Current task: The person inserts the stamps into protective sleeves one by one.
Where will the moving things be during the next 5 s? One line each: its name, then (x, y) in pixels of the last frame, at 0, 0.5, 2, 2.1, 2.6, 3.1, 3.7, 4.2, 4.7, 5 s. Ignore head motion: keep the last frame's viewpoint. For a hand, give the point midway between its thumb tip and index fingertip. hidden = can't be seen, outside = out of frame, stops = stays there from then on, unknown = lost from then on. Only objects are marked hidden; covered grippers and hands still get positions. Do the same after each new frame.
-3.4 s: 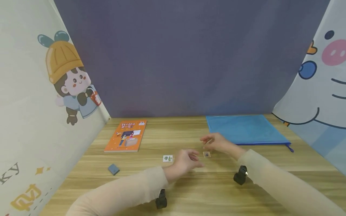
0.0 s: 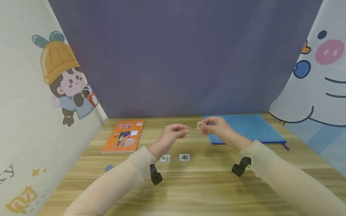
small tan stamp: (201, 125) (196, 122) (190, 124) (190, 125) (189, 125) stops
right hand: (202, 126) (197, 123) (192, 127) stops

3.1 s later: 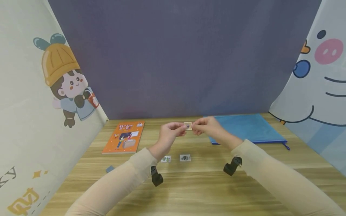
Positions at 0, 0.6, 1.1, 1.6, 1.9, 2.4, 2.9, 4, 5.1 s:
small tan stamp: (188, 126) (186, 126) (187, 125) (187, 126) (187, 127) (187, 127) (186, 128) (191, 133) (205, 148)
clear plastic stamp sleeve: (187, 127) (186, 127) (187, 126) (187, 127) (187, 127) (187, 127) (186, 128) (191, 133) (205, 148)
left hand: (188, 126) (189, 127) (187, 126) (187, 127) (187, 127) (187, 128) (186, 128) (191, 133) (205, 152)
right hand: (192, 127) (191, 127) (192, 126) (193, 128) (193, 128) (192, 129) (191, 127) (196, 132) (211, 148)

